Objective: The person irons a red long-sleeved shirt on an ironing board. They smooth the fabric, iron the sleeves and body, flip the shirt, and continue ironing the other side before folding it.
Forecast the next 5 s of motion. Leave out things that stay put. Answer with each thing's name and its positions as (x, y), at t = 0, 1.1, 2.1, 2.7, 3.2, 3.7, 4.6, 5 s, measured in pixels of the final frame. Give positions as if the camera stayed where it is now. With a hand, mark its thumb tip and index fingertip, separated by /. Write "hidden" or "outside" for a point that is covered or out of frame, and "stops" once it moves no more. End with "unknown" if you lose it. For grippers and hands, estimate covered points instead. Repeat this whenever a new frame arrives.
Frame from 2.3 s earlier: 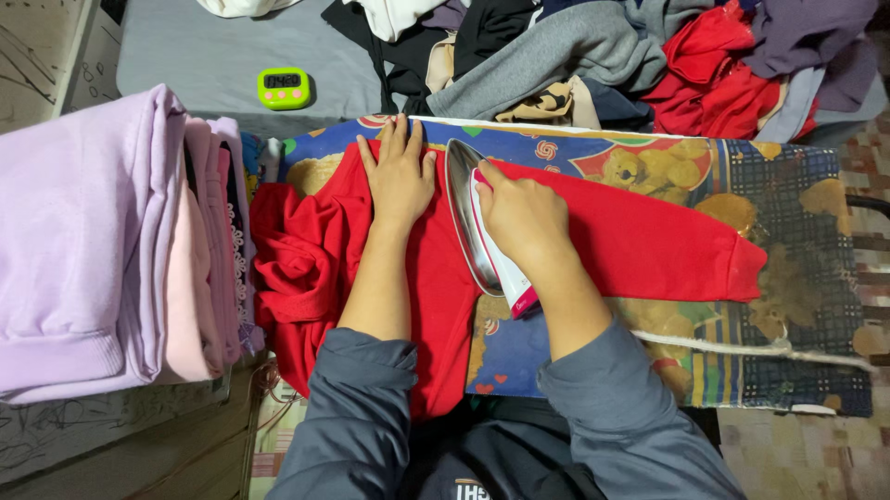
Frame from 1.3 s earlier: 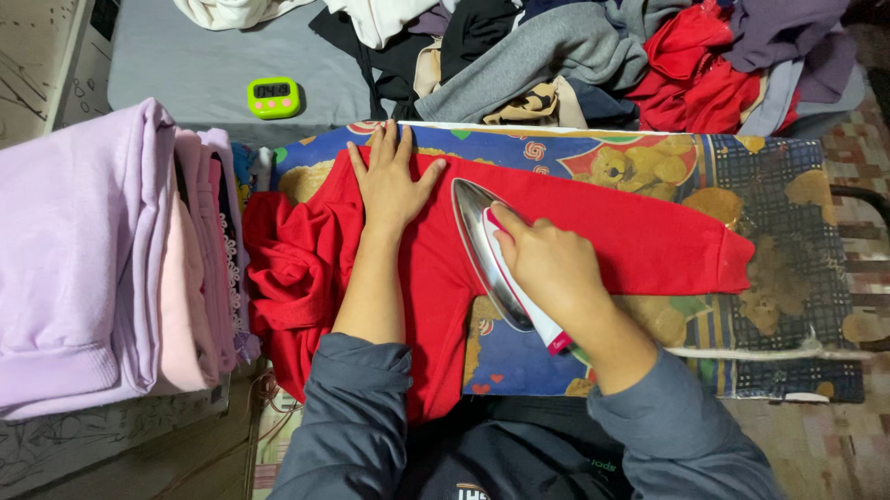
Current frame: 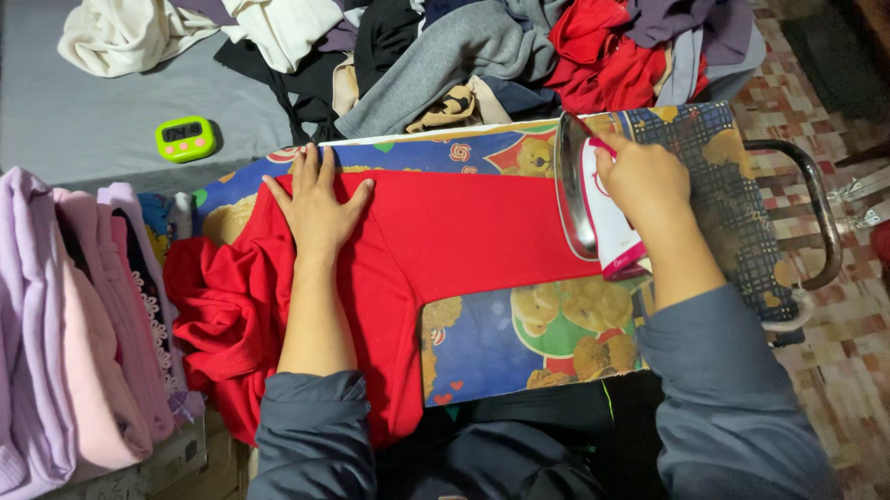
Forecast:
white and pink iron: (598, 199) (570, 252) (492, 267) (561, 192) (576, 232) (575, 202) (643, 194) (629, 231)
right hand: (599, 151)/(604, 136) (563, 241)/(537, 219) (487, 282)/(467, 242) (544, 196)/(533, 143) (571, 234)/(558, 200) (576, 213)/(564, 174) (645, 185)/(641, 150) (638, 244)/(622, 207)

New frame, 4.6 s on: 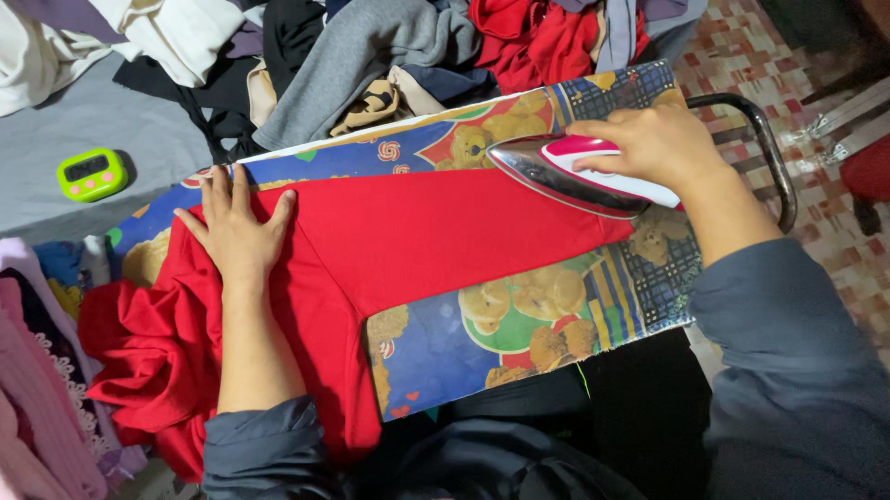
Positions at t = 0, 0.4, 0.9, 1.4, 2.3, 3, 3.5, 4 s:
white and pink iron: (581, 174) (569, 216) (522, 203) (466, 212) (500, 191) (492, 284) (398, 290) (345, 221)
left hand: (291, 197)/(234, 165) (290, 198)/(234, 166) (289, 199)/(234, 166) (290, 200)/(234, 169) (291, 199)/(236, 167) (290, 200)/(232, 169) (286, 200)/(230, 171) (271, 198)/(228, 171)
right hand: (581, 165)/(574, 128) (578, 229)/(559, 191) (514, 204)/(507, 168) (455, 216)/(444, 177) (496, 192)/(489, 155) (495, 309)/(475, 266) (386, 293)/(385, 248) (314, 206)/(334, 172)

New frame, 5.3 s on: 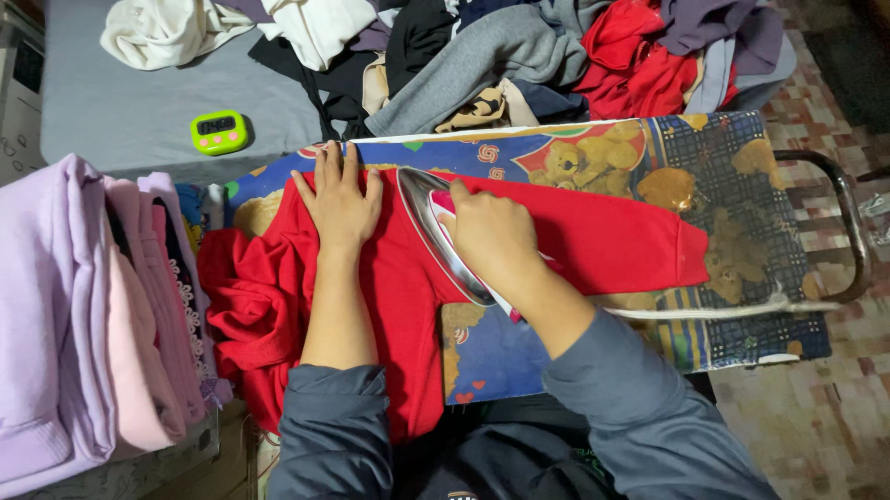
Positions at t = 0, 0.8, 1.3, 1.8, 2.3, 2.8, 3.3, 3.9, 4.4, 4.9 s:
white and pink iron: (452, 239) (620, 248) (479, 235) (488, 237) (779, 238) (837, 230) (835, 225) (848, 229) stops
red long-sleeved shirt: (403, 278) (403, 278) (403, 278) (403, 278) (403, 278) (403, 278) (403, 278) (407, 283) (463, 293) (543, 326)
left hand: (375, 173)/(346, 143) (396, 182)/(348, 141) (379, 175)/(348, 145) (392, 173)/(349, 142) (395, 185)/(347, 144) (394, 188)/(349, 146) (393, 186)/(345, 144) (390, 187)/(349, 153) (395, 281)/(376, 222) (380, 254)/(376, 228)
right hand: (438, 219)/(460, 186) (602, 219)/(621, 197) (456, 219)/(476, 199) (447, 229)/(467, 206) (754, 216)/(789, 178) (819, 215)/(857, 200) (810, 200)/(859, 172) (522, 201)/(526, 183) (677, 196)/(682, 201) (842, 374)/(846, 368)

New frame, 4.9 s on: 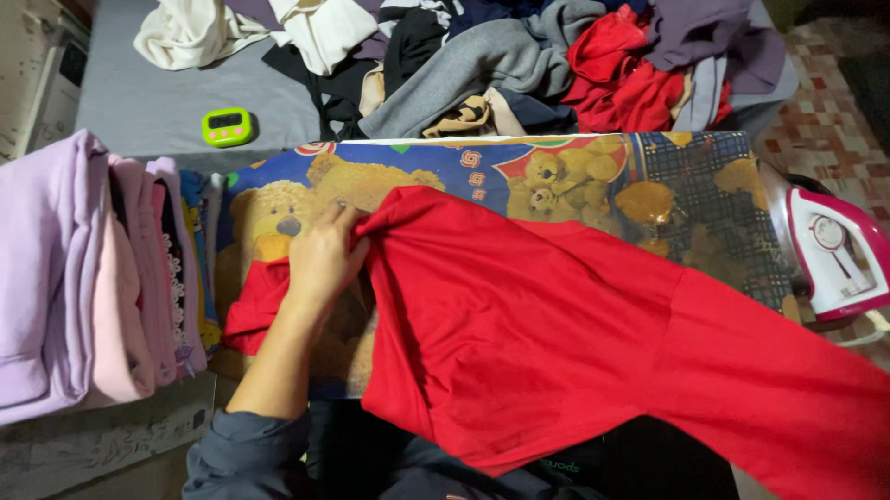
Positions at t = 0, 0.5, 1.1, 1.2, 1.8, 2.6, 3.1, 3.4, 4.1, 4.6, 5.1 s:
red long-sleeved shirt: (521, 326) (480, 249) (453, 257) (449, 257) (476, 248) (498, 225) (493, 243) (498, 238) (471, 244) (480, 238) (474, 236)
left hand: (366, 240)/(363, 216) (424, 212)/(403, 140) (337, 268)/(334, 263) (334, 264)/(331, 257) (321, 204)/(326, 200) outside (305, 209)/(288, 213) (384, 250)/(359, 250) (301, 232)/(279, 198) (361, 144)/(350, 130) (405, 181)/(388, 146)
right hand: (844, 410)/(851, 405) (721, 298)/(719, 276) (483, 165)/(479, 142) (495, 157)/(489, 134) (605, 142)/(618, 126) (624, 135)/(640, 123) (621, 150)/(647, 128) (620, 144)/(643, 127) (620, 149)/(641, 127) (621, 152)/(641, 130) (635, 142)/(649, 125)

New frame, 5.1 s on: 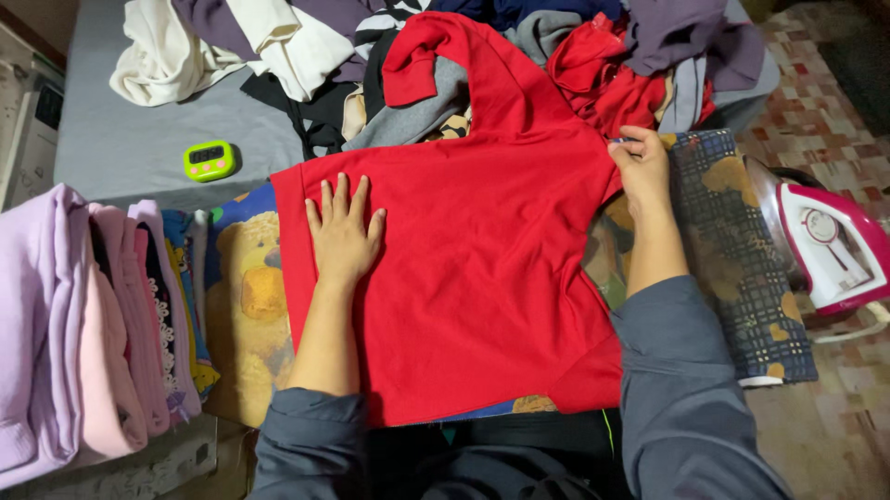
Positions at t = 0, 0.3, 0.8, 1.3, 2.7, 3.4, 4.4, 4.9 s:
red long-sleeved shirt: (459, 257) (457, 260) (456, 262) (475, 267) (476, 267) (479, 266) (486, 270) (487, 266)
left hand: (382, 211)/(362, 176) (385, 211)/(364, 175) (385, 211)/(364, 175) (387, 212)/(366, 176) (386, 215)/(365, 178) (398, 219)/(369, 175) (306, 191)/(294, 174) (378, 198)/(353, 165)
right hand: (614, 150)/(626, 131) (601, 243)/(607, 235) (595, 275)/(573, 269) (669, 276)/(678, 258) (619, 172)/(635, 161) (589, 149)/(605, 123) (545, 157)/(555, 130) (553, 152)/(555, 120)

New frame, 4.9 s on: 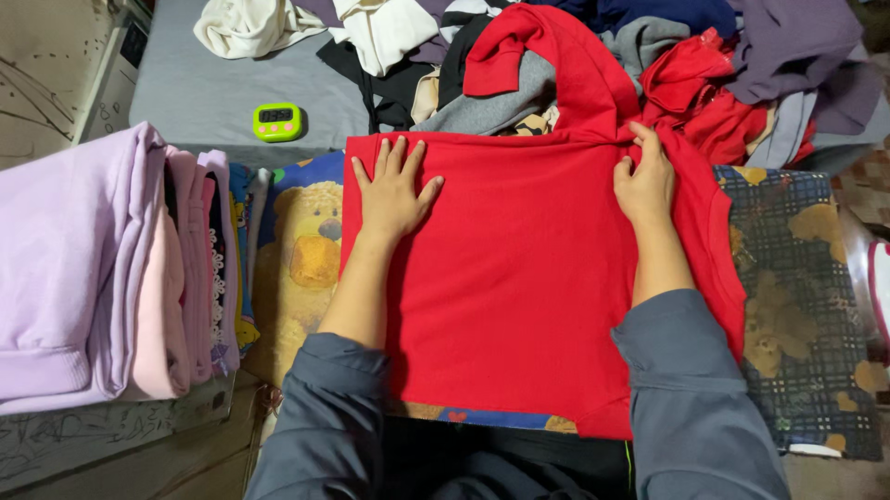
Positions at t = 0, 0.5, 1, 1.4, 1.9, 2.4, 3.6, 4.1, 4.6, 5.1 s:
white and pink iron: (872, 285) (872, 285) (872, 285) (872, 285) (872, 285) (872, 285) outside outside (591, 323) (390, 224)
left hand: (440, 179)/(420, 141) (412, 169)/(399, 128) (378, 264)/(361, 221) (462, 234)/(432, 182) (429, 201)/(404, 157) (473, 201)/(438, 153) (472, 202)/(441, 153) (466, 200)/(436, 152) (388, 189)/(378, 154) (321, 168)/(327, 143)
right hand: (628, 158)/(637, 124) (625, 155)/(636, 123) (621, 154)/(635, 118) (625, 153)/(639, 114) (621, 155)/(635, 120) (498, 276)/(515, 216) outside outside (570, 314)/(588, 271) (438, 206)/(451, 165)

